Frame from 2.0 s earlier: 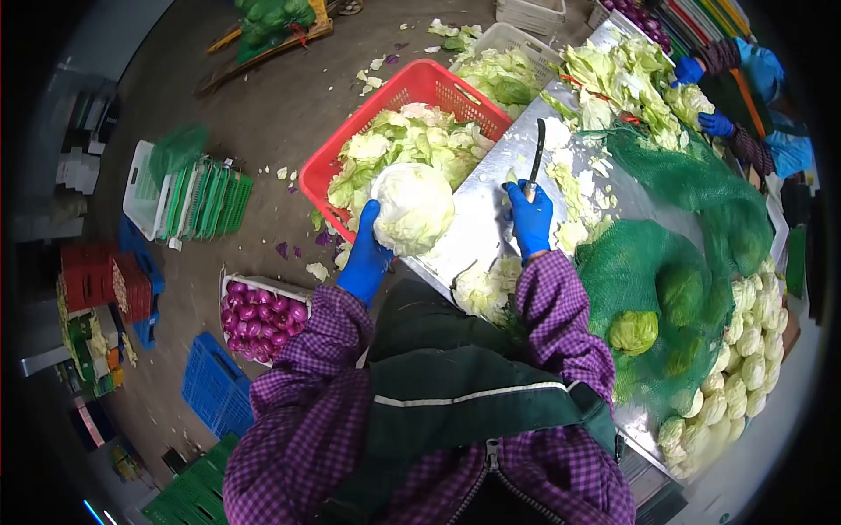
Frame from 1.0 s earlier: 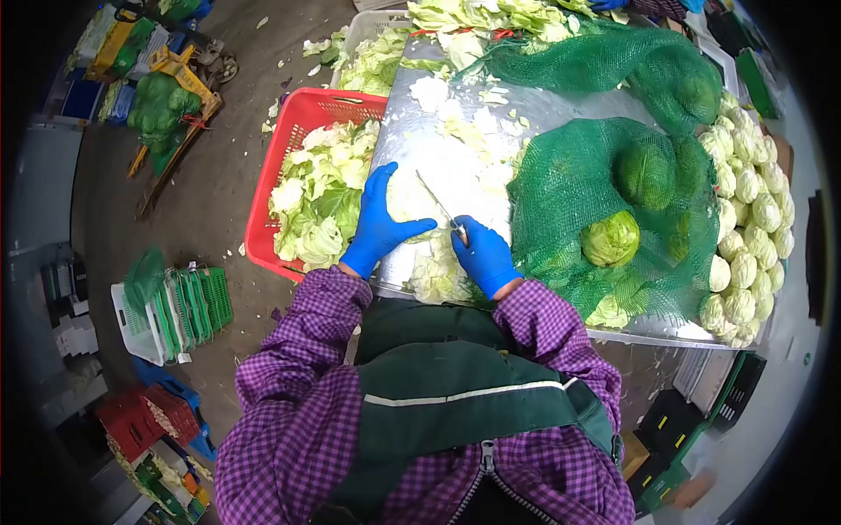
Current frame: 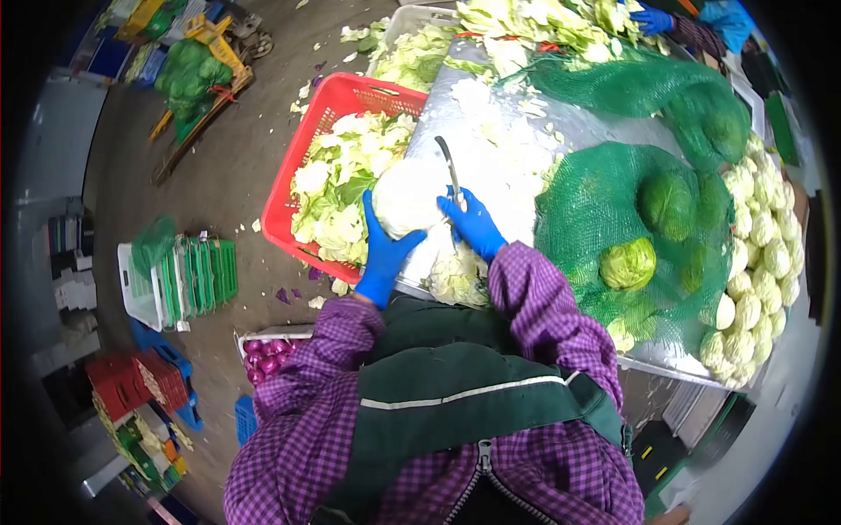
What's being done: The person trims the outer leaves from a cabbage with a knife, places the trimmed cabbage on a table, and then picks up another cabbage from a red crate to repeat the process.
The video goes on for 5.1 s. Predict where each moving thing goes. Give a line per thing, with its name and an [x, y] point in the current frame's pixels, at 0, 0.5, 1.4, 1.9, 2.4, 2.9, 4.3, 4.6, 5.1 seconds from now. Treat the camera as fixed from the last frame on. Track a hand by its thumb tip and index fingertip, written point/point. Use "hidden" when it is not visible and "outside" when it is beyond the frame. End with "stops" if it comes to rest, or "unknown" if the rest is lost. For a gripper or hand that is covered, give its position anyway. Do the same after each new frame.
pale white cabbage: [409, 197] [425, 199] [413, 206] [425, 219] [425, 215] [432, 211] [421, 217] [406, 231] [355, 220]
curved knife: [451, 171] [437, 199] [506, 155] [478, 170] [495, 160] [441, 197] [464, 172] [452, 175] [419, 208]
left hand: [414, 225]/[374, 190] [427, 219]/[419, 168] [423, 216]/[385, 178] [427, 250]/[397, 179] [431, 236]/[394, 189] [446, 233]/[412, 181] [422, 256]/[397, 193] [406, 247]/[382, 199] [342, 235]/[326, 192]
right hand: [439, 200]/[445, 195] [460, 218]/[454, 177] [487, 181]/[507, 161] [477, 207]/[475, 197] [486, 192]/[487, 179] [454, 220]/[459, 183] [454, 206]/[456, 191] [447, 206]/[448, 195] [408, 230]/[412, 204]

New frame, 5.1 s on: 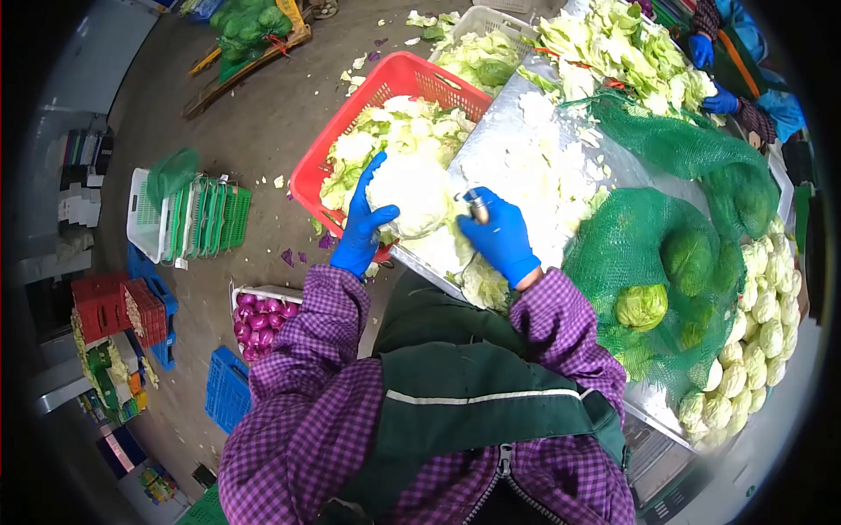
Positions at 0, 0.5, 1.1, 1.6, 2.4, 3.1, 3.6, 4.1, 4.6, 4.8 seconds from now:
pale white cabbage: [409, 196] [403, 202] [408, 203] [403, 193] [443, 212] [438, 202] [470, 204] [477, 202] [496, 196] [496, 192]
curved knife: [474, 201] [485, 175] [453, 145] [530, 153] [508, 161] [510, 177] [511, 186] [494, 206] [498, 212] [501, 208]
left hand: [394, 207]/[385, 161] [370, 211]/[384, 179] [386, 221]/[391, 162] [358, 181]/[405, 163] [373, 189]/[423, 192] [400, 188]/[446, 182] [438, 200]/[463, 204] [481, 237]/[450, 158] [494, 227]/[473, 156] [493, 221]/[476, 155]
right hand: [458, 219]/[468, 195] [464, 188]/[467, 175] [449, 193]/[456, 186] [515, 188]/[520, 179] [490, 187]/[479, 168] [474, 229]/[489, 187] [499, 213]/[505, 198] [498, 242]/[507, 213] [505, 249]/[511, 237] [511, 245]/[515, 238]

